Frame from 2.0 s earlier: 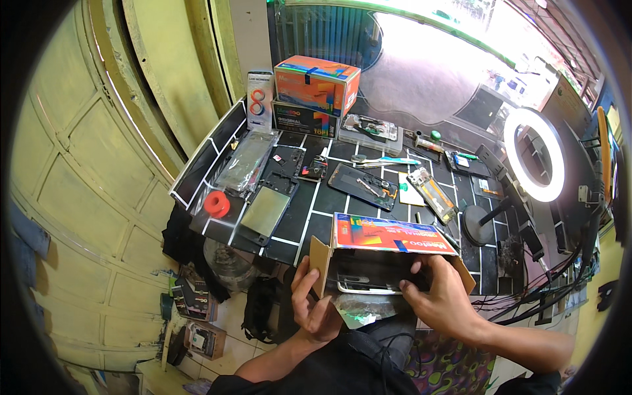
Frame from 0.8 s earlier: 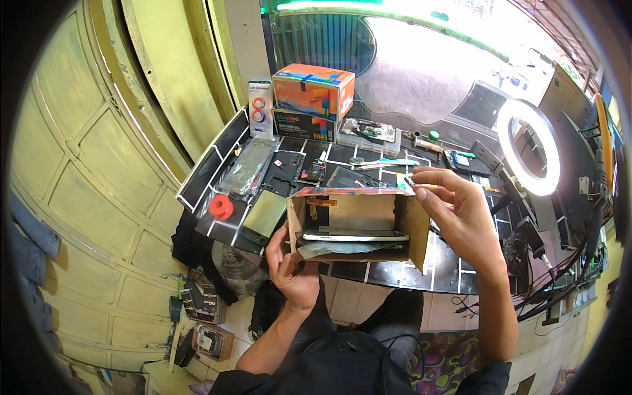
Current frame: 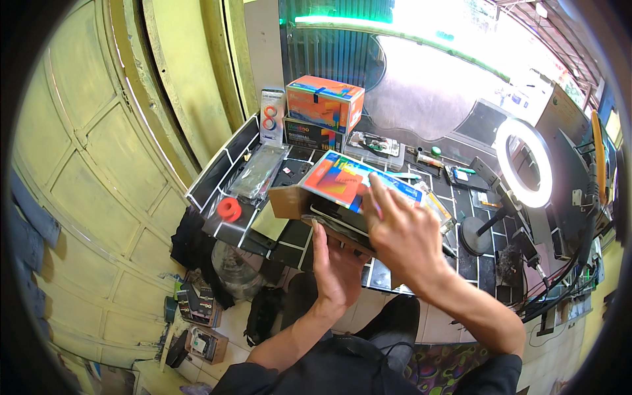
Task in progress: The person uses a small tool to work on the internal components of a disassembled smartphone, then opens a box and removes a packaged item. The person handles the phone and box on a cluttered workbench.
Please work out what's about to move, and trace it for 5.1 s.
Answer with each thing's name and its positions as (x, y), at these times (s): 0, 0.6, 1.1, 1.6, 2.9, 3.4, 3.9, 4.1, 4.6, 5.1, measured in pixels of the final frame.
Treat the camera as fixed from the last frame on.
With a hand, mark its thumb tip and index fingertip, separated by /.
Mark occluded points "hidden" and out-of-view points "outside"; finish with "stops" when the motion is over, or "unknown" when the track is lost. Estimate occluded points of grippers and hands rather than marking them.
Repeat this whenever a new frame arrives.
orange Meetoo cardboard box: (354, 200) (353, 213) (358, 211) (351, 236) (348, 241) (349, 241) (354, 230) stops
stack of phone screens and frames: (341, 222) (343, 240) (356, 228) (347, 252) (354, 261) (353, 256) (358, 246) (358, 248) (358, 254) (359, 247)
left hand: (313, 226)/(338, 206) (310, 231)/(343, 207) (320, 225)/(345, 206) (313, 276)/(308, 251) (335, 290)/(340, 273) (335, 290)/(340, 276) (336, 277)/(346, 263) (341, 274)/(346, 262) (334, 279)/(345, 266) (338, 273)/(344, 261)
right hand: (378, 219)/(374, 191) (369, 227)/(369, 214) (398, 205)/(387, 194) (391, 226)/(377, 209) (385, 231)/(387, 223) (385, 236)/(384, 227) (396, 232)/(395, 226) (398, 228)/(399, 222) (406, 250)/(400, 241) (405, 229)/(405, 224)

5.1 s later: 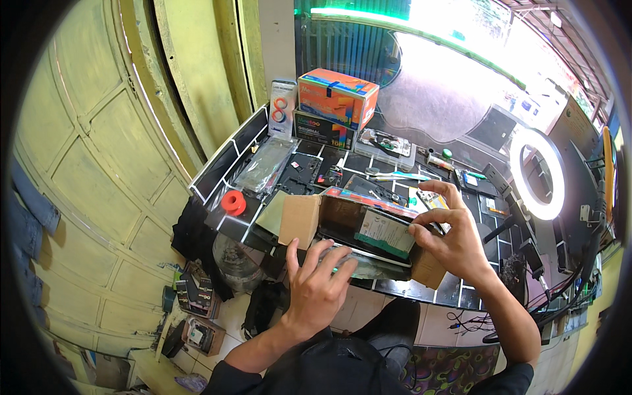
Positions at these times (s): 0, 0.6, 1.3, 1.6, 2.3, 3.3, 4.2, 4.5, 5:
stack of phone screens and frames: (367, 249) (365, 250) (362, 250) (363, 242) (363, 241) (371, 248) (366, 232) (368, 227) (368, 221)
left hand: (344, 274)/(351, 262) (336, 280)/(350, 267) (336, 277)/(347, 266) (338, 279)/(348, 268) (337, 281)/(349, 270) (344, 234)/(351, 224) (354, 281)/(350, 264) (354, 278)/(350, 258) (352, 272)/(351, 251)
right hand: (416, 233)/(416, 228) (415, 247)/(419, 244) (395, 250)/(406, 238) (408, 234)/(410, 228) (410, 246)/(410, 236) (403, 256)/(403, 241) (408, 257)/(400, 241) (403, 256)/(400, 239) (406, 245)/(408, 229)

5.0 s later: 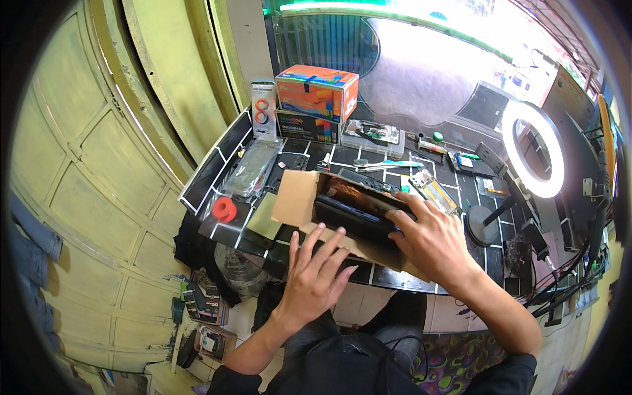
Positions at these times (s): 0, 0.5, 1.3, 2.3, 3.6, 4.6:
orange Meetoo cardboard box: (357, 220) (363, 223) (371, 253) (373, 228) (366, 232) (366, 235)
stack of phone screens and frames: (357, 215) (368, 207) (375, 234) hidden hidden hidden
left hand: (347, 268)/(343, 248) (320, 215)/(296, 182) (306, 250)/(318, 224) (334, 219)/(317, 192) (333, 202)/(326, 193) (305, 202)/(299, 185)
right hand: (400, 236)/(400, 219) (426, 196)/(408, 186) (466, 210)/(447, 204) (417, 232)/(416, 210) (408, 216)/(411, 212) (399, 269)/(424, 212)

